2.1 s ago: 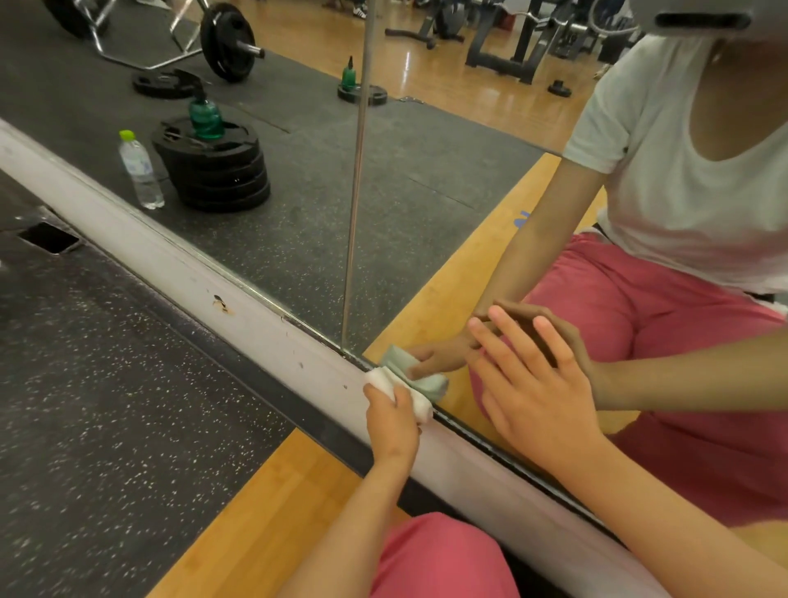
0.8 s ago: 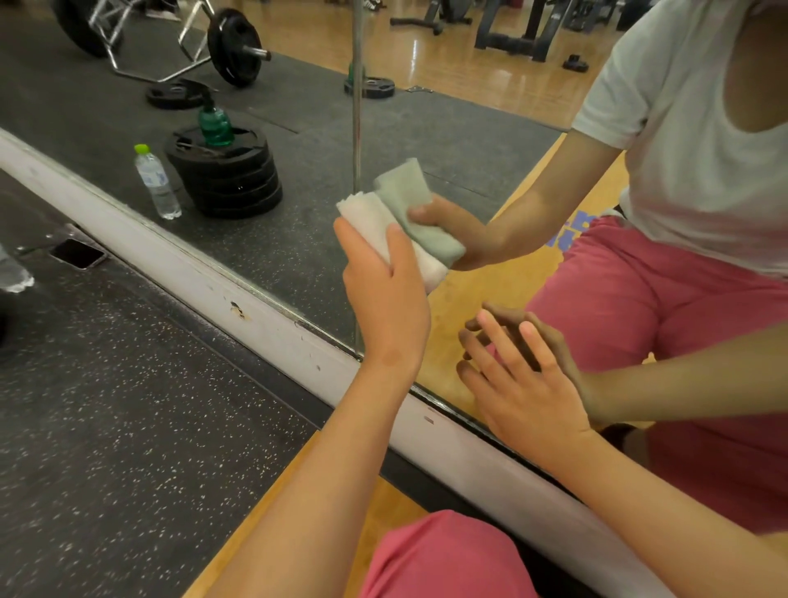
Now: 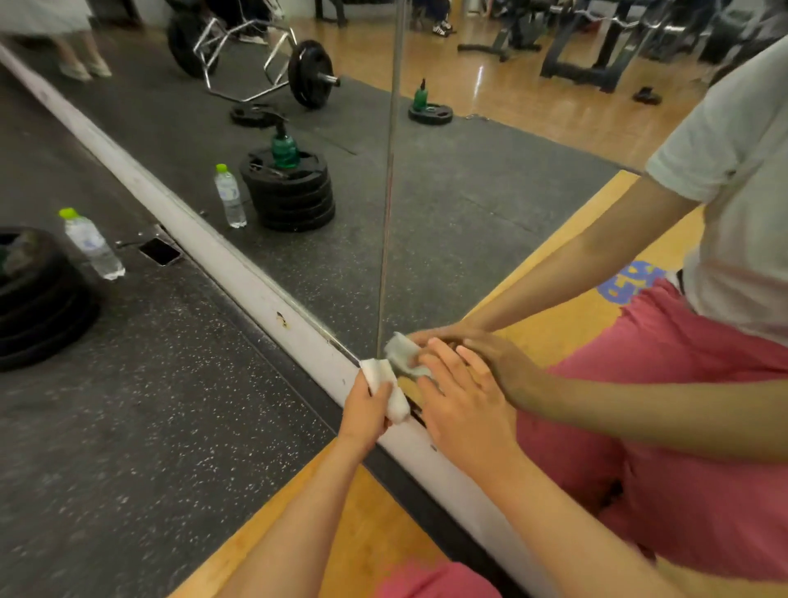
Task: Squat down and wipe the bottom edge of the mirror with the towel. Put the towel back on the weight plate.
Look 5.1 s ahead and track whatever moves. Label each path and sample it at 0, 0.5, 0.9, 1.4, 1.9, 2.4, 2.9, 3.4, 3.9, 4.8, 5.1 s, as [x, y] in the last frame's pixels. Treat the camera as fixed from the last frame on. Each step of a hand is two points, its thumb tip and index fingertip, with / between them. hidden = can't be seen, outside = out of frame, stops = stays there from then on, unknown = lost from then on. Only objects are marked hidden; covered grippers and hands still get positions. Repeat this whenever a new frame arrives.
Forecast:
white folded towel: [385, 387] [272, 218] hidden hidden hidden hidden hidden hidden hidden hidden hidden
left hand: [387, 379]/[388, 376] [285, 211]/[257, 242] unknown
right hand: [430, 393]/[421, 386] [322, 255]/[304, 249] unknown

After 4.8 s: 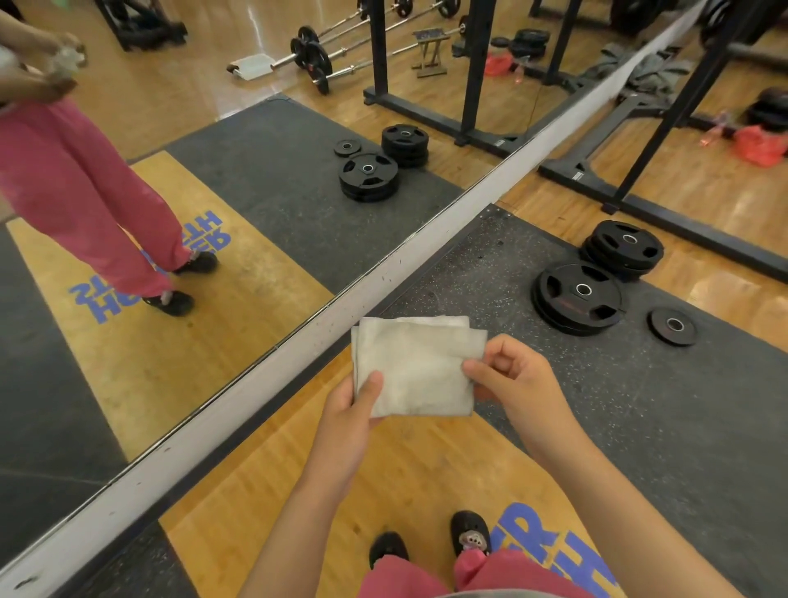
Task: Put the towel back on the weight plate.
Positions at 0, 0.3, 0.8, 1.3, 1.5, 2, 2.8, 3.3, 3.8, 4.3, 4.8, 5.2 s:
white folded towel: [417, 366] [439, 369] [480, 403] [460, 355] [481, 383] [484, 390] [490, 371] [489, 412] [523, 405] [674, 377] [699, 317] [662, 302]
left hand: [381, 371]/[396, 360] [405, 372]/[418, 357] [442, 368]/[466, 371] [405, 316]/[442, 319] [423, 316]/[466, 324] [465, 378]/[469, 361] [443, 362]/[457, 349] [441, 360]/[457, 366] [506, 391]/[487, 360] [671, 379]/[654, 362] [691, 313]/[688, 318] [649, 289]/[641, 294]
right hand: [461, 363]/[472, 371] [481, 362]/[486, 352] [481, 352]/[487, 351] [469, 439]/[465, 418] [516, 360]/[527, 332] [506, 362]/[513, 373] [539, 379]/[520, 357] [554, 388]/[530, 385] [548, 395]/[560, 383] [709, 363]/[717, 353] outside [727, 366]/[727, 345]

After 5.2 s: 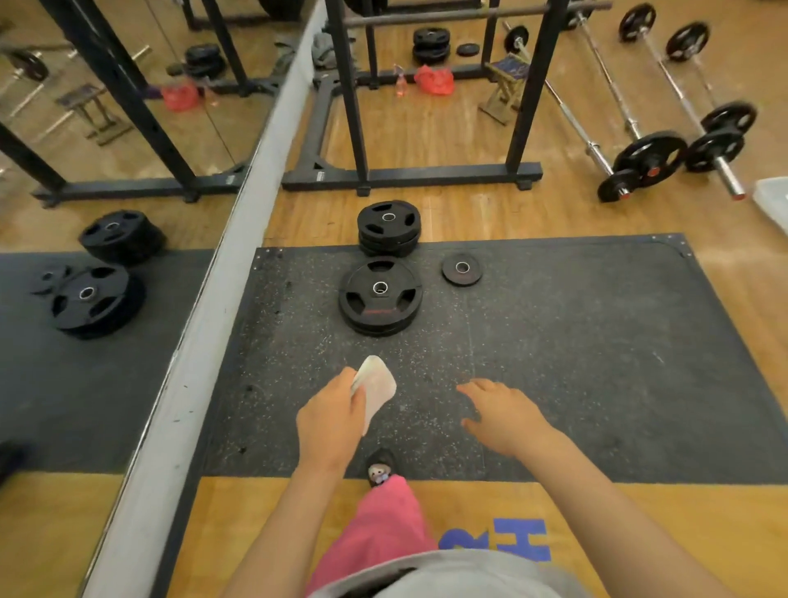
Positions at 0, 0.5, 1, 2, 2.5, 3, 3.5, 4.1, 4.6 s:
white folded towel: [374, 387] [337, 285] [340, 178] [335, 103] [378, 138] [384, 167] [385, 182] [401, 183] [395, 211]
left hand: [354, 383]/[351, 391] [319, 280]/[316, 285] [327, 167]/[326, 172] [320, 86]/[322, 82] [366, 130]/[368, 127] [384, 166]/[389, 162] [375, 177]/[376, 178] [379, 192]/[379, 196] [386, 220]/[384, 226]
right hand: [461, 414]/[454, 378] [388, 293]/[390, 283] [397, 167]/[397, 167] [343, 97]/[343, 99] [387, 135]/[384, 133] [381, 164]/[377, 169] [388, 173]/[384, 175] [404, 183]/[402, 182] [395, 225]/[393, 218]

